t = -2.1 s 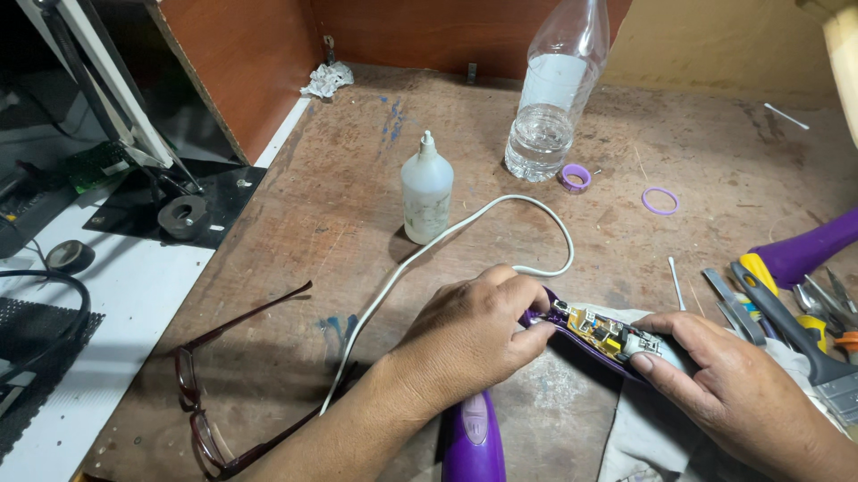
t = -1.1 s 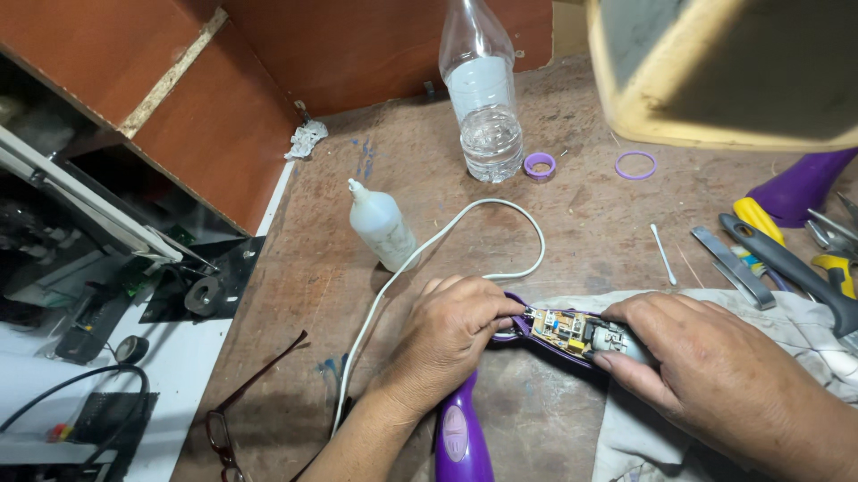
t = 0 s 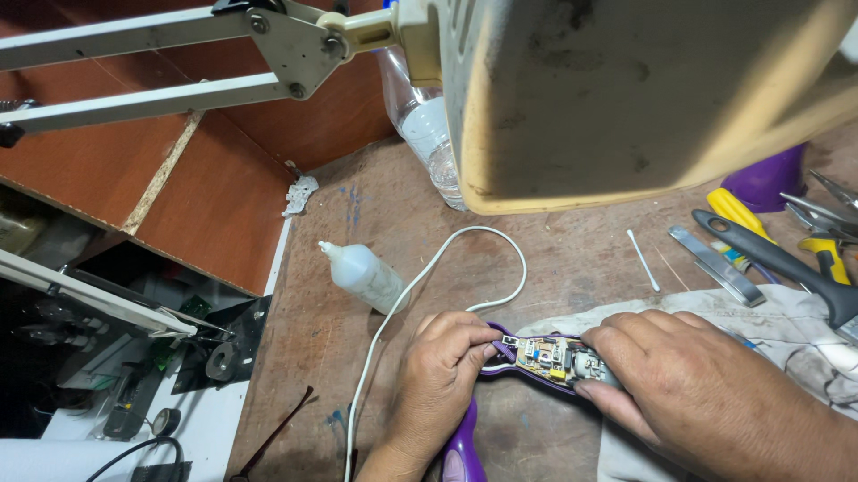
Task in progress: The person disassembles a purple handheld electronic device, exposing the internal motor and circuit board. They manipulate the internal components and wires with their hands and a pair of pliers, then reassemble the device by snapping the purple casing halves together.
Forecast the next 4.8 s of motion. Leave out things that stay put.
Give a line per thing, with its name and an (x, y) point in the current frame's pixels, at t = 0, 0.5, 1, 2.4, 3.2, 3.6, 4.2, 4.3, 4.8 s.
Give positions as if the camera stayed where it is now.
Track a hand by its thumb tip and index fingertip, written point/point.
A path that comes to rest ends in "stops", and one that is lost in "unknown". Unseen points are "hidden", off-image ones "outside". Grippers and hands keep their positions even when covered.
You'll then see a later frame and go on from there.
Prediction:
left hand: (493, 345)/(501, 336) (496, 353)/(500, 340) (495, 352)/(498, 340) (507, 356)/(505, 347) (507, 360)/(504, 355) (505, 369)/(504, 346) (501, 378)/(499, 385) (501, 378)/(496, 384) (497, 431)/(489, 329)
right hand: (579, 392)/(600, 362) (585, 394)/(593, 355) (583, 393)/(592, 356) (589, 393)/(592, 356) (593, 395)/(594, 352) (601, 396)/(596, 354) (605, 401)/(588, 349) (605, 400)/(589, 347) (618, 398)/(593, 345)

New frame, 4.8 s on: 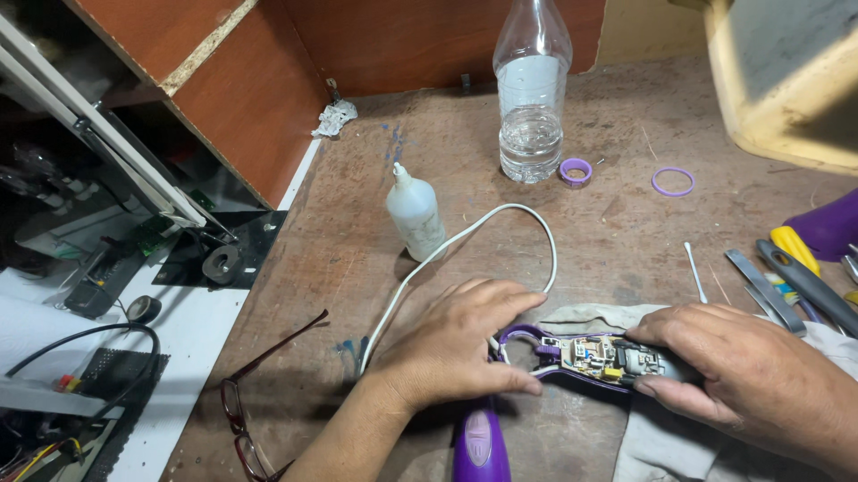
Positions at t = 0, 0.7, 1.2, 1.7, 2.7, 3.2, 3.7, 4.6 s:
purple hand blender body with exposed motor and circuit board: (610, 359) (598, 366) (605, 367) (597, 367) (604, 378) (602, 384) (601, 384) (615, 382)
left hand: (536, 393)/(544, 299) (546, 402)/(545, 348) (549, 396)/(543, 346) (554, 389)/(546, 354) (570, 417)/(573, 341) (566, 401)/(578, 363) stops
right hand: (644, 391)/(632, 339) (633, 404)/(601, 363) (627, 400)/(615, 335) (611, 390)/(605, 349) (621, 396)/(609, 348) (605, 397)/(599, 352) (605, 399)/(597, 354) (621, 416)/(609, 344)

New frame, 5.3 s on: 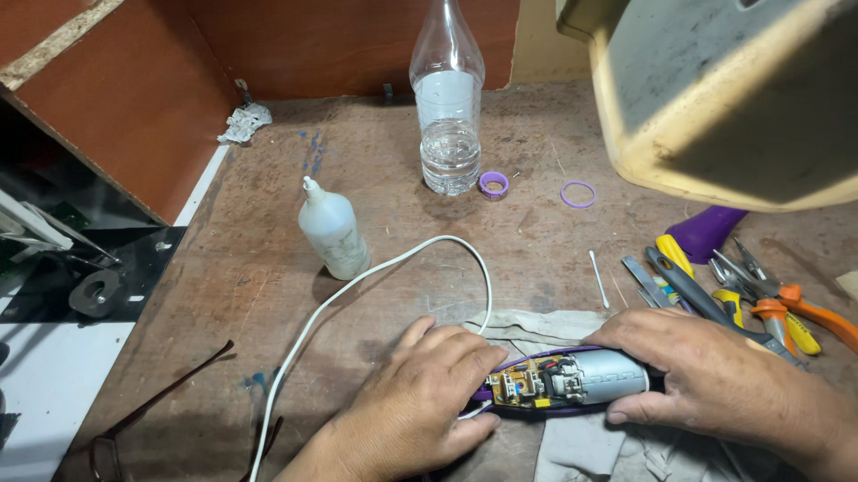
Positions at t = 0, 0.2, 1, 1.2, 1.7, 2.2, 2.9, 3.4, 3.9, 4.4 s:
purple hand blender body with exposed motor and circuit board: (560, 380) (569, 387) (570, 390) (570, 390) (567, 384) (549, 360) (537, 335) (548, 350) (576, 356) (577, 358)
purple casing half with ring end and button: outside outside outside outside outside outside outside (378, 320) (335, 392) (335, 392)
left hand: (493, 427)/(506, 357) (501, 430)/(526, 371) (504, 388)/(533, 378) (514, 388)/(531, 384) (508, 384)/(527, 375) (498, 402)/(510, 339) (467, 471)/(397, 418) (453, 400)/(416, 379) (549, 399)/(539, 342) (547, 409)/(536, 351)
right hand: (605, 426)/(583, 354) (611, 432)/(595, 357) (612, 432)/(602, 365) (607, 429)/(601, 363) (604, 419)/(590, 347) (595, 390)/(584, 324) (595, 374)/(598, 319) (608, 392)/(604, 332) (656, 375)/(648, 341) (630, 382)/(630, 339)

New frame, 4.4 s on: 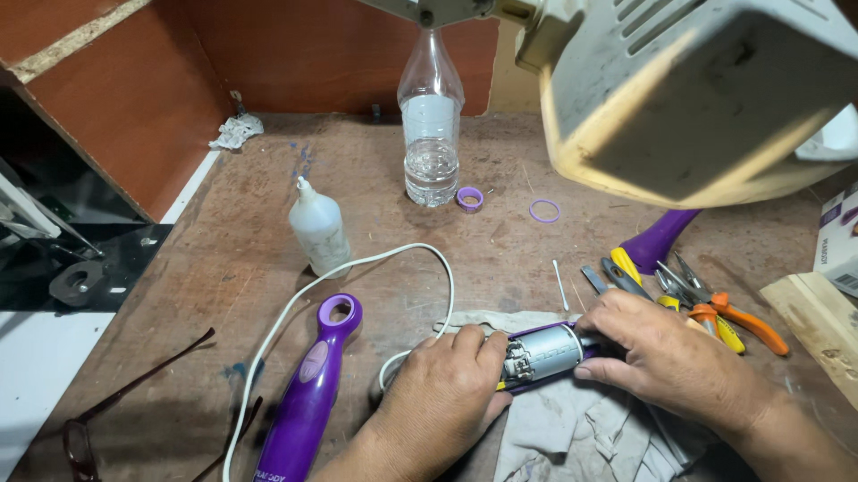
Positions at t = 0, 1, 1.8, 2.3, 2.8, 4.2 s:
orange-handled pliers: (720, 304) (720, 304) (720, 304) (720, 304) (722, 304) (650, 408)
right hand: (579, 377)/(580, 339) (571, 380)/(562, 326) (603, 363)/(587, 331) (593, 363)/(582, 341) (726, 320)/(731, 308) (653, 437)/(650, 393)

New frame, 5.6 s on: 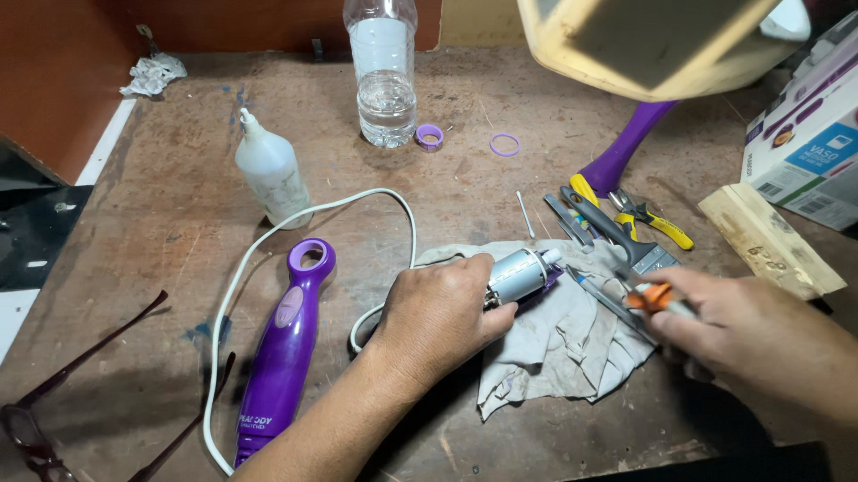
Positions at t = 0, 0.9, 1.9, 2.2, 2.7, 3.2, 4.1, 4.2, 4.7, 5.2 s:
orange-handled pliers: (652, 296) (668, 238) stops
left hand: (510, 308)/(480, 285) (508, 352)/(505, 256) (480, 262)/(478, 255) (470, 274)/(472, 262) (463, 294)/(472, 262) (471, 270)/(476, 263) (471, 276)/(472, 278) (469, 277)/(467, 282) (467, 274)/(471, 274) (469, 271)/(475, 270)
right hand: (652, 321)/(632, 313) (533, 314)/(522, 263) (537, 302)/(536, 258) (535, 309)/(536, 254) (537, 308)/(535, 254) (538, 305)/(534, 249) (536, 300)/(522, 261) (535, 306)/(526, 257) (540, 301)/(532, 250) (539, 299)/(528, 250)

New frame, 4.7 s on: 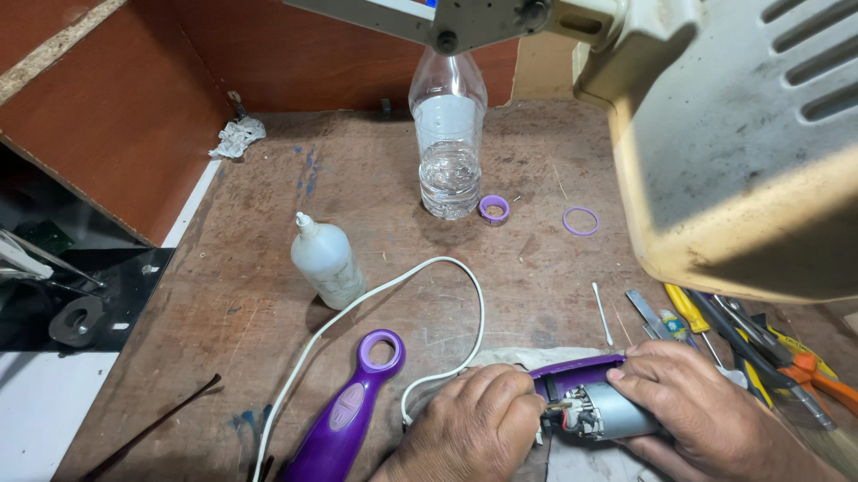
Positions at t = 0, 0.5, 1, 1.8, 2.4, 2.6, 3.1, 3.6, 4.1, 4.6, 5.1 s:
purple hand blender body with exposed motor and circuit board: (576, 403) (579, 404) (579, 404) (576, 407) (574, 396) (571, 389) (570, 390) (572, 396) (567, 399) (567, 399) (552, 401)
left hand: (529, 404)/(534, 405) (532, 405)/(539, 405) (538, 408)/(545, 405) (539, 411)/(542, 410) (540, 437)/(542, 375) (540, 445)/(538, 368) (547, 440)/(541, 371) (549, 445)/(544, 378) (544, 443)/(536, 376) (543, 440)/(542, 378) (507, 441)/(510, 389)
right hand: (620, 439)/(614, 379) (619, 438)/(608, 380) (617, 439)/(603, 384) (611, 448)/(597, 387) (617, 441)/(601, 363) (619, 431)/(600, 357) (622, 424)/(599, 359) (614, 442)/(598, 368) (601, 444)/(593, 368) (600, 444)/(587, 368) (602, 447)/(583, 370)

